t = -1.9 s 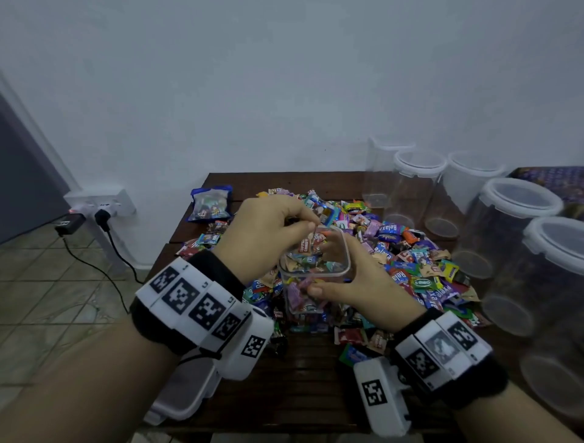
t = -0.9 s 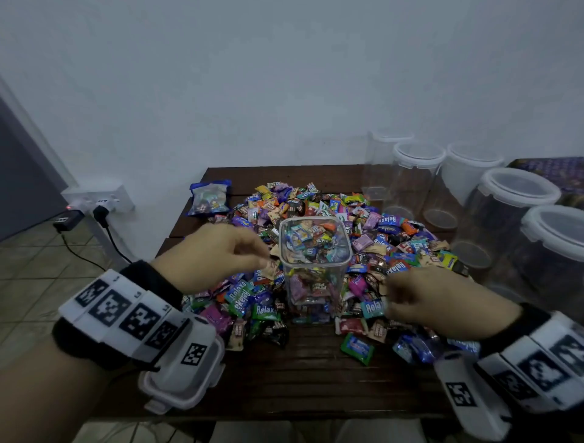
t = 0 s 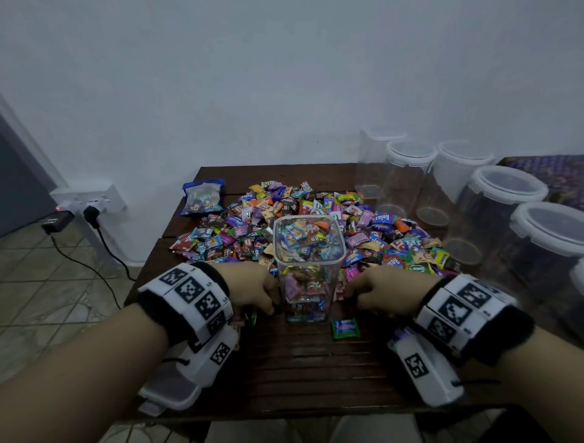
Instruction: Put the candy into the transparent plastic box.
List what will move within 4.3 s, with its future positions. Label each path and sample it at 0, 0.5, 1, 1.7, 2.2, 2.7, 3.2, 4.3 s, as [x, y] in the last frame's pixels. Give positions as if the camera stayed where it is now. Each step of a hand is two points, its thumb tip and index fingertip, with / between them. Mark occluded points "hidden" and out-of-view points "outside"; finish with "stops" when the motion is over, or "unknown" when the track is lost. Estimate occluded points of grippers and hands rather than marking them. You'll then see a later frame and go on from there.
handful of wrapped candies: hidden hidden hidden hidden hidden [254, 247] [243, 208] [278, 196]
handful of wrapped candies: hidden hidden hidden hidden hidden [361, 252] [358, 205] hidden
left hand: [278, 306]/[277, 301] [280, 298]/[279, 297] [273, 285]/[272, 288] [268, 304]/[281, 260] [262, 262]/[266, 263] [259, 253]/[261, 248] [257, 210]/[260, 201] [288, 197]/[293, 181]
right hand: [353, 299]/[341, 295] [401, 346]/[398, 348] [394, 287]/[389, 277] [353, 293]/[337, 258] [358, 272]/[347, 260] [352, 257]/[351, 247] [342, 216]/[351, 216] [290, 266]/[329, 195]

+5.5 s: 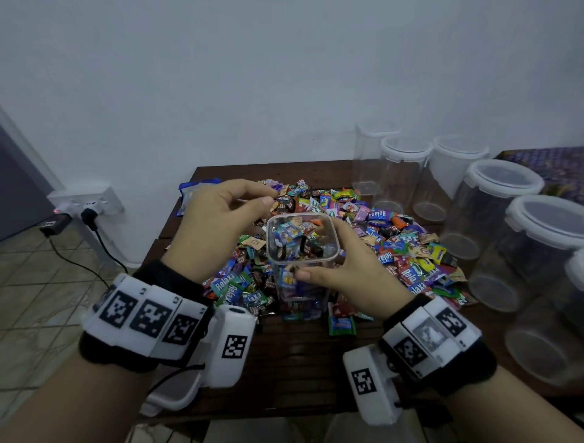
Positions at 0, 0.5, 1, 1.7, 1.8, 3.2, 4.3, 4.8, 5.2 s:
handful of wrapped candies: hidden hidden hidden hidden hidden [231, 255] [259, 207] [288, 209] [302, 225]
handful of wrapped candies: hidden hidden hidden hidden hidden [385, 258] [308, 231] hidden hidden
left hand: [269, 198]/[279, 193] [251, 273]/[253, 274] [261, 311]/[254, 316] [250, 273]/[252, 275] [248, 271]/[250, 267] [223, 257]/[238, 255] [277, 207]/[289, 196] [305, 209]/[319, 197] [317, 226]/[328, 224]
right hand: [294, 268]/[310, 217] [407, 290]/[417, 286] [402, 310]/[405, 313] [396, 257]/[391, 267] [404, 250]/[401, 255] [393, 259]/[382, 262] [315, 228]/[297, 220] [293, 269]/[314, 212] [297, 276]/[308, 223]

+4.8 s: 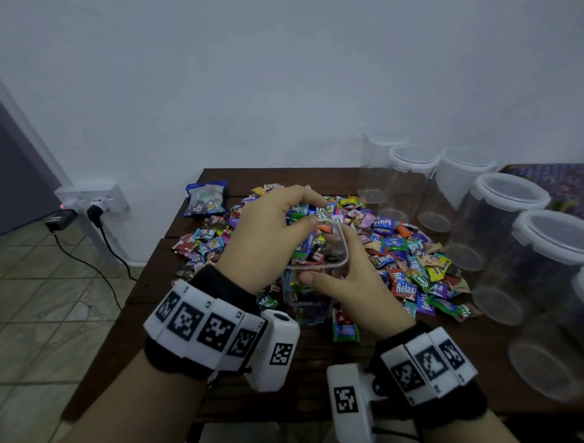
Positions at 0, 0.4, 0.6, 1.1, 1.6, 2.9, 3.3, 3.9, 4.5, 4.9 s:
handful of wrapped candies: [299, 214] [313, 230] hidden hidden hidden hidden hidden hidden hidden hidden
handful of wrapped candies: hidden hidden hidden hidden hidden [259, 253] [249, 208] [264, 193] [293, 209] hidden
handful of wrapped candies: hidden hidden hidden hidden hidden [362, 245] [358, 191] [313, 229] hidden hidden
left hand: [316, 214]/[330, 204] [327, 232]/[338, 230] [322, 220]/[334, 216] [265, 264]/[252, 215] [258, 330]/[273, 260] [252, 252]/[260, 254] [257, 203]/[266, 202] [281, 189]/[294, 185] [310, 203]/[325, 198] [325, 217]/[338, 215]
right hand: [301, 274]/[323, 218] [305, 280]/[316, 228] [306, 280]/[316, 229] [327, 311]/[332, 247] [341, 335]/[329, 265] [362, 247]/[354, 247] [353, 206]/[351, 204] [308, 232]/[297, 219] [304, 278]/[327, 214] [302, 279]/[317, 224]

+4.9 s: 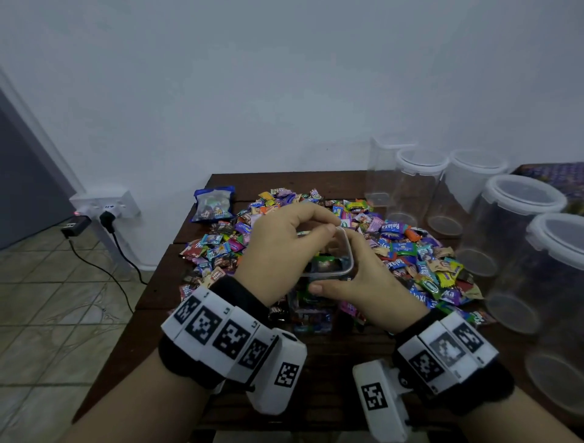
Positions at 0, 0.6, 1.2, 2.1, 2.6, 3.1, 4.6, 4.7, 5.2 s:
handful of wrapped candies: hidden hidden hidden hidden [240, 217] [251, 193] [319, 238] hidden hidden
handful of wrapped candies: hidden hidden hidden [383, 234] [386, 228] [367, 204] hidden hidden hidden
left hand: [329, 223]/[342, 222] [245, 201]/[237, 191] [247, 239]/[214, 225] [235, 239]/[237, 242] [240, 214]/[246, 218] [268, 187]/[275, 188] [326, 214]/[337, 213] [322, 207]/[333, 209] [337, 222]/[344, 227]
right hand: [307, 287]/[322, 230] [330, 299]/[325, 228] [367, 252]/[389, 216] [390, 243]/[383, 241] [388, 231]/[382, 229] [359, 205]/[347, 205] [306, 290]/[317, 231] stops

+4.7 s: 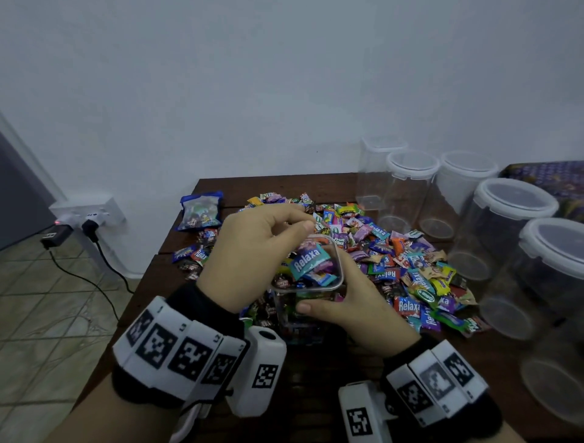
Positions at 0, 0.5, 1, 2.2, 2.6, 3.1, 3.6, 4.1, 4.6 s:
handful of wrapped candies: hidden hidden hidden hidden hidden [262, 251] [245, 219] stops
handful of wrapped candies: hidden hidden hidden hidden hidden [357, 250] [360, 202] [308, 221] [297, 243]
left hand: [310, 219]/[322, 221] [326, 234]/[334, 239] [259, 224]/[263, 219] [262, 265]/[259, 266] [265, 260]/[263, 261] [258, 252]/[256, 258] [252, 218]/[251, 218] [256, 214]/[256, 210] [254, 215]/[254, 210]
right hand: [294, 304]/[306, 242] [294, 304]/[309, 239] [321, 321]/[311, 265] [341, 272]/[335, 258] [350, 262]/[336, 258] [363, 251]/[356, 254] [362, 215]/[355, 217] [307, 231]/[298, 231] [302, 236]/[286, 235]

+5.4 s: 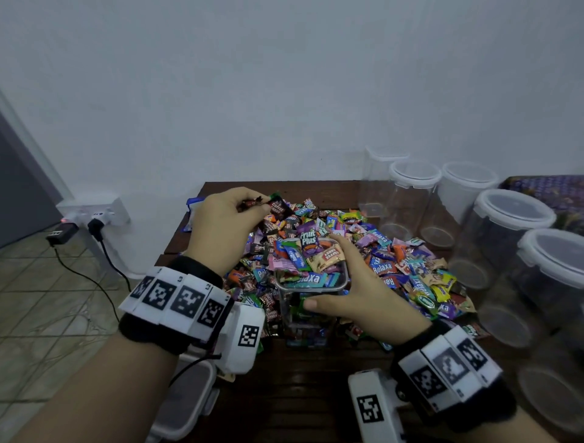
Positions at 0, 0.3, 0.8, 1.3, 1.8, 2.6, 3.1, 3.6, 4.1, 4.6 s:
handful of wrapped candies: [265, 205] [295, 214] [309, 252] hidden hidden hidden hidden hidden hidden hidden
left hand: [267, 203]/[274, 200] [296, 215]/[305, 211] [306, 224]/[315, 211] [312, 244]/[325, 241] [320, 241]/[320, 227] [333, 232]/[321, 224] [345, 264]/[353, 257] [300, 215]/[305, 215] [308, 262]/[316, 257] [315, 258]/[323, 249]
right hand: [304, 300]/[324, 229] [304, 302]/[322, 235] [302, 300]/[316, 240] [300, 303]/[317, 240] [300, 303]/[324, 235] [303, 304]/[318, 241] [301, 300]/[321, 233] [302, 303]/[315, 244] [303, 303]/[318, 243] [308, 306]/[317, 255]

